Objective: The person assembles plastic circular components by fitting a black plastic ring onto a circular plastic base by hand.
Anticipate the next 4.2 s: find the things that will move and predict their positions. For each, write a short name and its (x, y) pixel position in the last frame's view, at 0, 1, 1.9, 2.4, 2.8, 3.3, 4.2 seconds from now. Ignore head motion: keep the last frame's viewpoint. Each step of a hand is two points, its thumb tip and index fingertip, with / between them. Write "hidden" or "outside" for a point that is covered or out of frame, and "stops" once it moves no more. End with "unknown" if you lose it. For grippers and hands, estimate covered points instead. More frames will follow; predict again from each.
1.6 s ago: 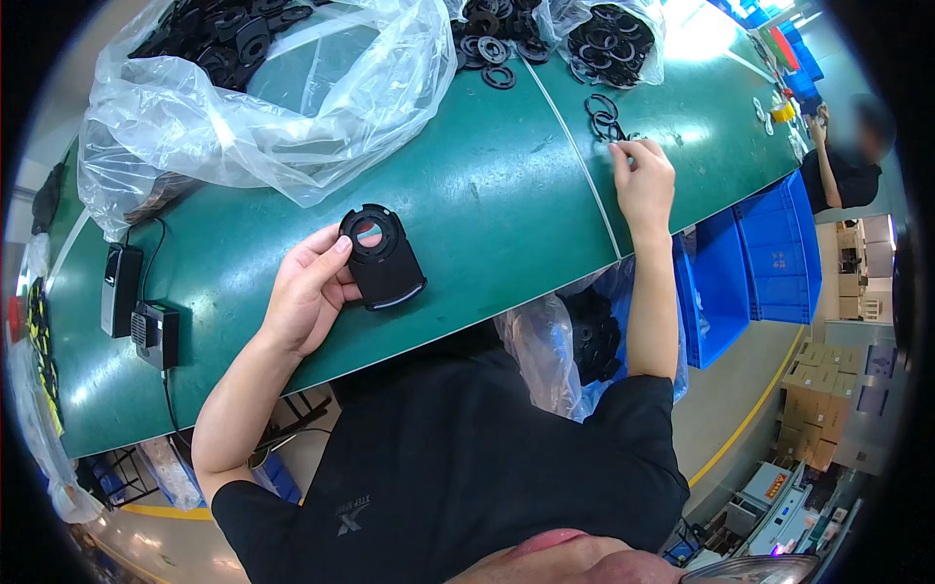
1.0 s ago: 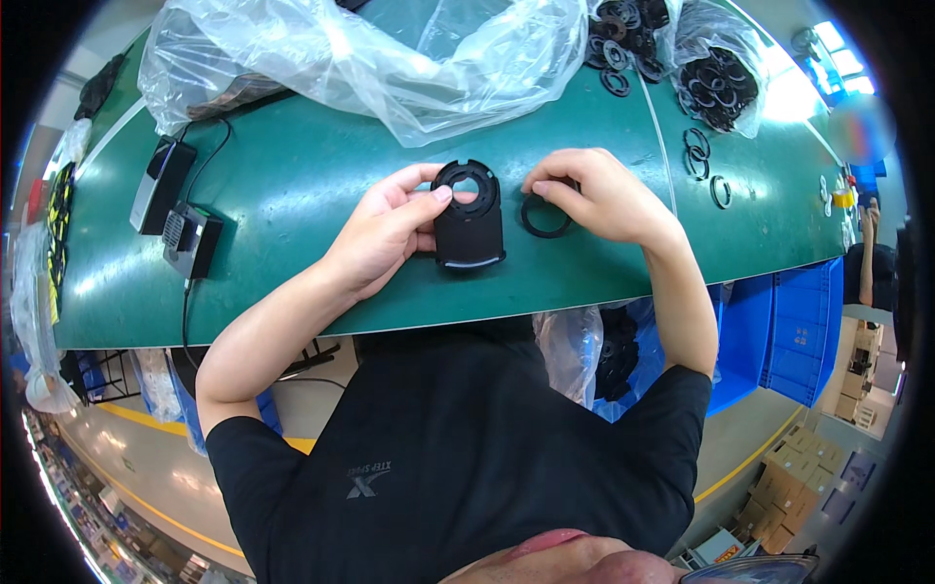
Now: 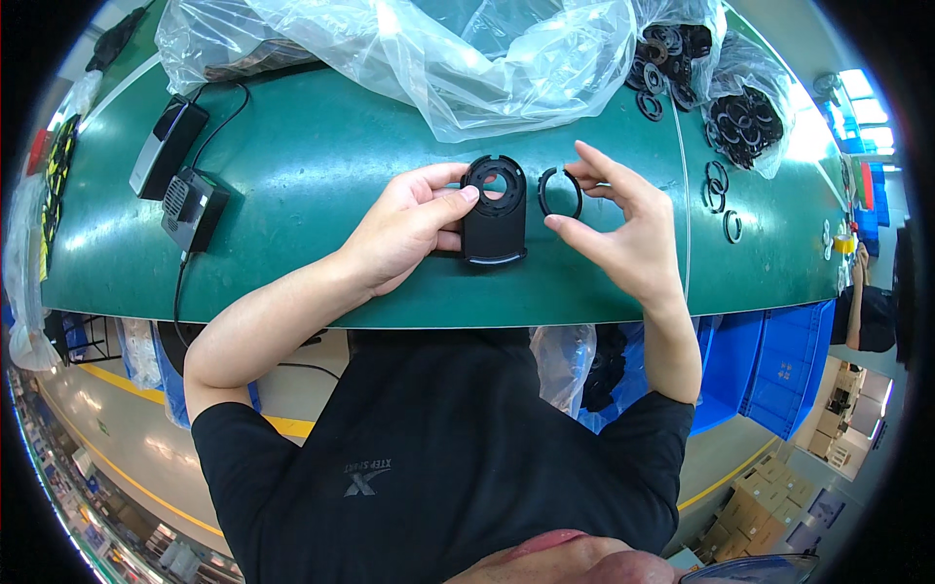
black plastic base plate with round hole: (494, 213) (500, 229) (500, 256) (500, 219) (496, 213) (503, 208) (499, 215)
black plastic split ring: (560, 194) (512, 198) (514, 230) (503, 191) (500, 187) (505, 182) (505, 198)
left hand: (479, 185)/(496, 177) (488, 195)/(512, 189) (493, 220)/(512, 214) (490, 203)/(502, 192) (490, 213)/(503, 192) (492, 212)/(503, 179) (489, 234)/(501, 202)
right hand: (560, 218)/(581, 144) (513, 215)/(525, 149) (510, 202)/(504, 200) (523, 222)/(530, 161) (517, 214)/(532, 162) (531, 215)/(542, 181) (518, 227)/(535, 212)

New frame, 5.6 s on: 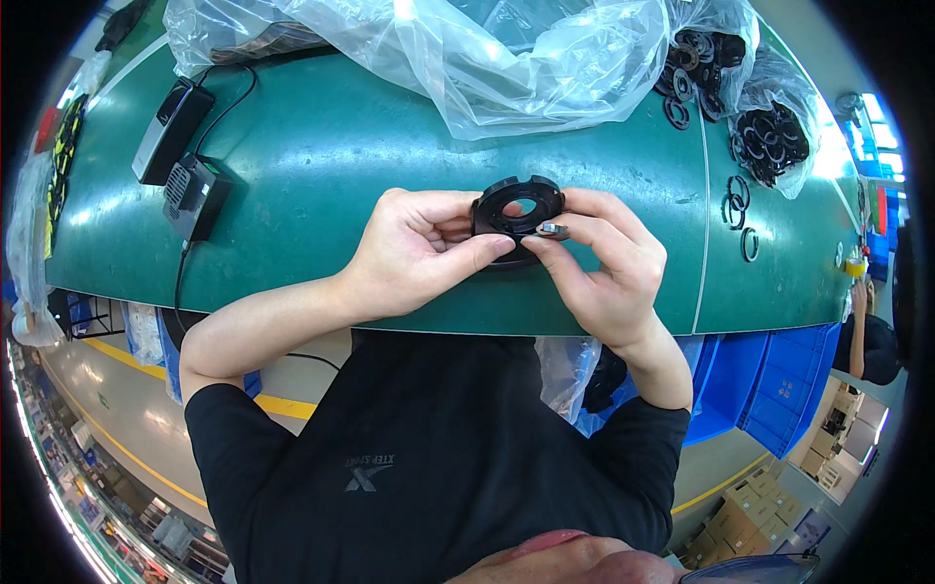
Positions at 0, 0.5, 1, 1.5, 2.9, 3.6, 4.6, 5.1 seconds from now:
black plastic base plate with round hole: (514, 223) (512, 225) (512, 225) (514, 252) (533, 236) (532, 235) (595, 359) hidden
black plastic split ring: (520, 206) (517, 207) (514, 201) (504, 219) (532, 208) (533, 207) hidden hidden
left hand: (503, 244)/(520, 209) (504, 238)/(517, 209) (505, 244)/(517, 183) (504, 231)/(519, 200) (509, 232)/(527, 223) (506, 233)/(522, 223) (473, 190)/(496, 193) (470, 183)/(495, 186)
right hand: (540, 237)/(555, 220) (534, 234)/(561, 167) (552, 217)/(562, 178) (540, 221)/(548, 214) (564, 198)/(559, 183) (549, 216)/(538, 182) (616, 347)/(608, 335) (595, 396)/(600, 401)

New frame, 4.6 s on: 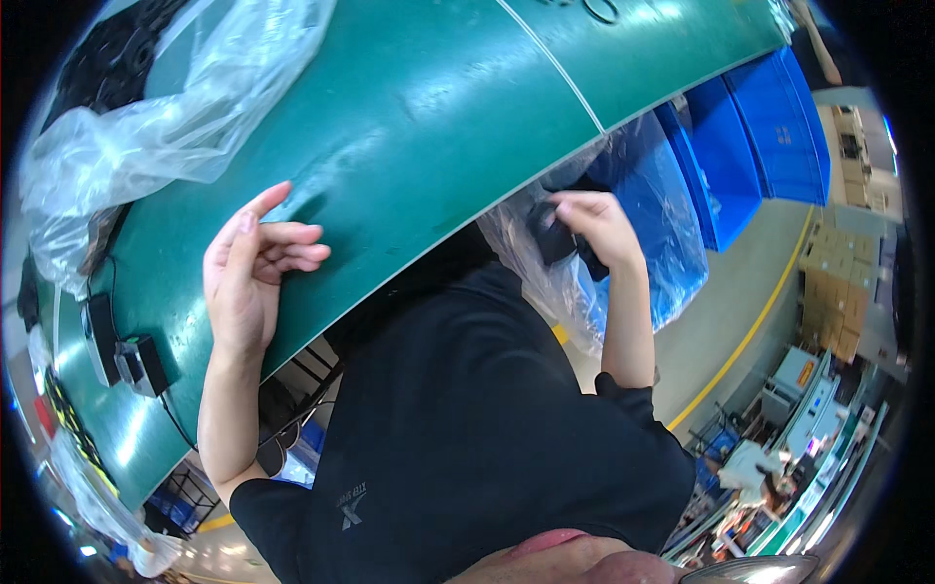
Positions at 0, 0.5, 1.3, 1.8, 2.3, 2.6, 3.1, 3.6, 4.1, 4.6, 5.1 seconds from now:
black plastic base plate with round hole: hidden hidden hidden (156, 36) (150, 35) (277, 203) (317, 214) (311, 192) (311, 205) (326, 219) (318, 213)
flat black plastic insert ring: outside outside outside outside outside outside outside (282, 130) (254, 201) (299, 199) (292, 191)
left hand: (245, 210)/(286, 187) (245, 206)/(284, 181) (311, 220)/(325, 181) (309, 213)/(317, 175) (279, 194)/(290, 158) (233, 203)/(256, 162) (293, 213)/(289, 188) (261, 184)/(287, 151) (276, 194)/(287, 159) (288, 211)/(302, 175) (275, 205)/(292, 173)
right hand: (562, 208)/(548, 202) (613, 259)/(622, 260) (319, 63)/(311, 50) (154, 53)/(184, 17) (142, 11)/(150, 12) (258, 164)/(261, 156) outside (320, 127)/(312, 115) (302, 205)/(275, 180) (322, 174)/(321, 157) outside

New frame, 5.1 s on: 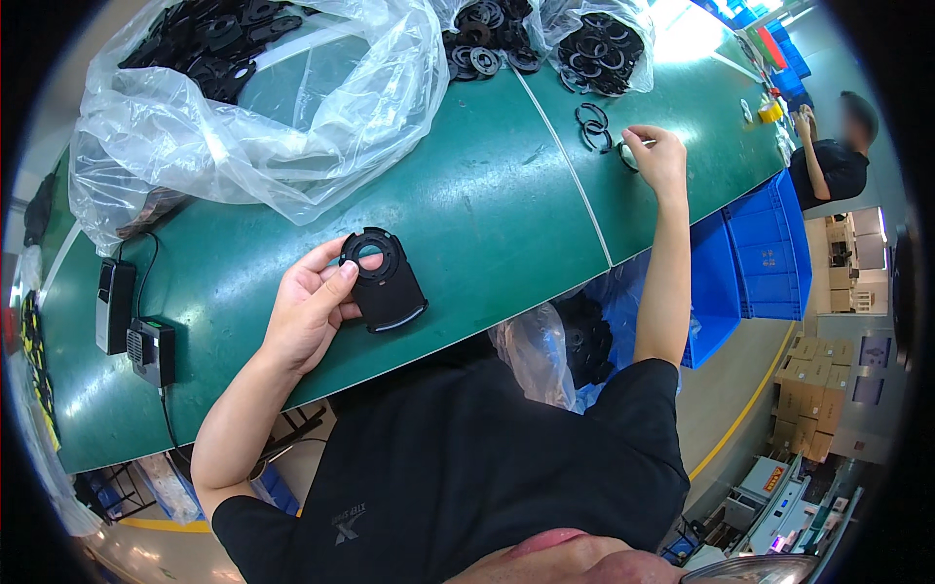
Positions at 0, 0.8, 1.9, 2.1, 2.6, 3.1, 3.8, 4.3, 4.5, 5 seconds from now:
black plastic base plate with round hole: (383, 280) (380, 282) (384, 277) (380, 273) (380, 271) (384, 268) (380, 282) (386, 294) (387, 302) (390, 304)
black plastic split ring: hidden (595, 98) (444, 217) (445, 221) (436, 218) (370, 244) (376, 254) (387, 266) (386, 275) (390, 276)
left hand: (352, 262)/(365, 239) (352, 266)/(361, 238) (347, 253)/(369, 236) (346, 252)/(369, 237) (351, 255)/(370, 237) (352, 252)/(377, 230) (358, 264)/(378, 243) (362, 271)/(381, 251) (364, 271)/(382, 254) (366, 274)/(386, 263)
right hand: (626, 128)/(631, 127) (604, 92)/(605, 87) (447, 236)/(446, 221) (449, 235)/(451, 210) (442, 238)/(438, 188) (387, 266)/(367, 206) (373, 248)/(370, 214) (378, 252)/(372, 243) (372, 258)/(368, 252) (373, 256)/(370, 256)

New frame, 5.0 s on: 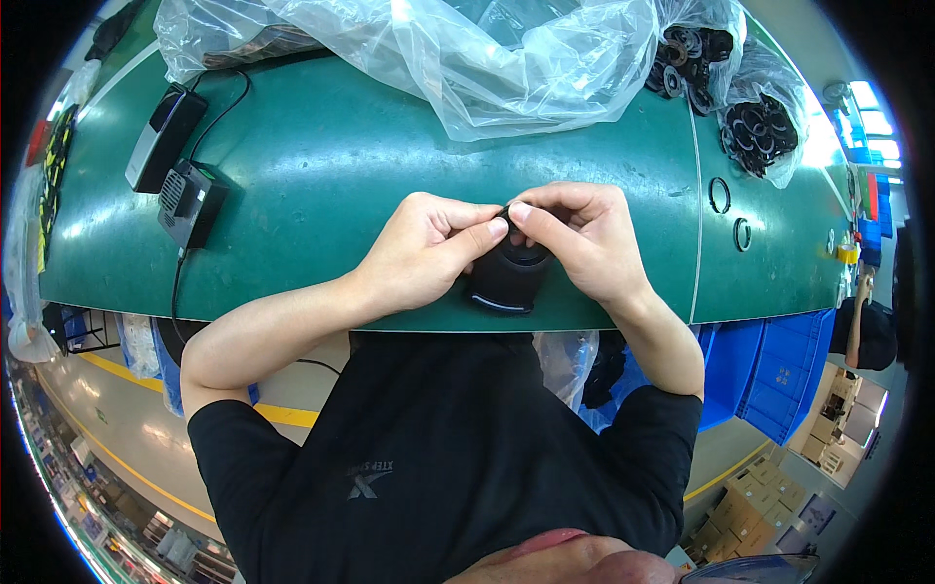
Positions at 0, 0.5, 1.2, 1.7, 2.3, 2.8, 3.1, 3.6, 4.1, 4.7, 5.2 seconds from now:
black plastic base plate with round hole: (510, 266) (509, 259) (509, 251) (510, 269) (515, 230) (521, 228) (520, 224) (511, 229) (510, 256) (506, 267) (509, 276)
black plastic split ring: (523, 238) (524, 233) (525, 224) (521, 241) (527, 202) (540, 200) (529, 195) (517, 201) (521, 231) (519, 240) (524, 248)
left hand: (503, 225)/(521, 222) (509, 224)/(524, 213) (506, 219)/(523, 212) (505, 225)/(520, 217) (495, 203)/(517, 187) (498, 200)/(527, 184) (494, 195)/(518, 182) (504, 206)/(519, 192) (504, 226)/(518, 210) (497, 229)/(511, 217) (504, 233)/(521, 221)
right hand: (519, 211)/(509, 208) (524, 211)/(514, 204) (530, 204)/(517, 189) (519, 213)/(510, 206) (524, 231)/(543, 170) (534, 228)/(558, 165) (533, 224)/(550, 161) (520, 232)/(540, 175) (535, 209)/(531, 193) (523, 220)/(517, 206) (523, 220)/(512, 214)

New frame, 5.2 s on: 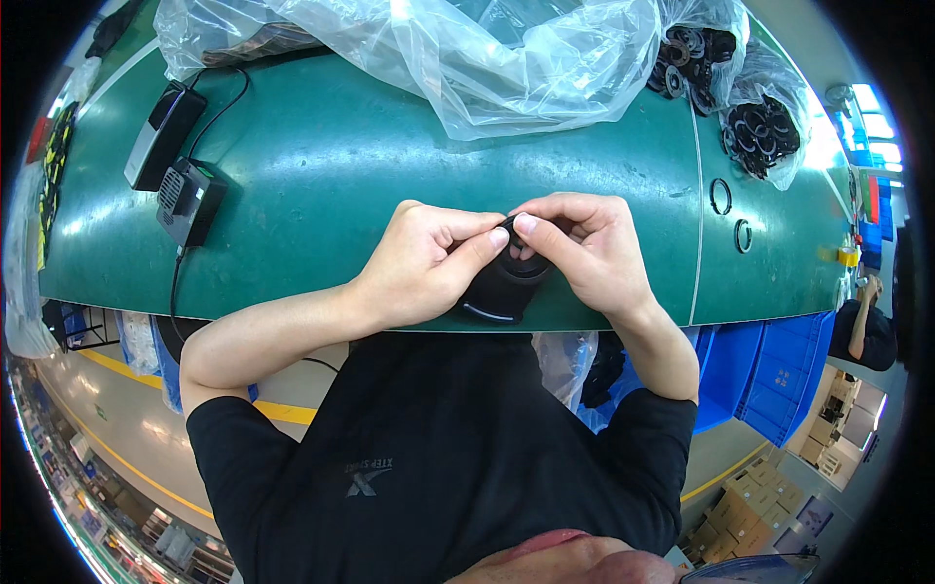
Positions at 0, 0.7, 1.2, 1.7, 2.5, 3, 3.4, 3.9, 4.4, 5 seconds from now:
black plastic base plate with round hole: (507, 276) (505, 257) (506, 265) (505, 215) (516, 215) (517, 220) (508, 219) (508, 219) (504, 242) (501, 274)
black plastic split ring: (522, 248) (520, 239) (518, 239) (508, 188) (519, 193) (522, 203) (511, 200) (511, 193) (498, 215) (494, 245)
left hand: (501, 232)/(519, 220) (501, 230)/(509, 211) (498, 220)/(507, 221) (497, 205)/(506, 189) (506, 220)/(523, 185) (503, 234)/(524, 203) (500, 231)/(514, 200) (503, 231)/(513, 186) (499, 225)/(512, 185) (492, 228)/(506, 219)
right hand: (521, 220)/(510, 214) (526, 227)/(519, 208) (522, 217)/(513, 199) (525, 223)/(540, 165) (545, 221)/(555, 197) (540, 228)/(562, 211) (528, 226)/(554, 198) (533, 222)/(540, 184) (534, 222)/(540, 215) (523, 237)/(515, 217)

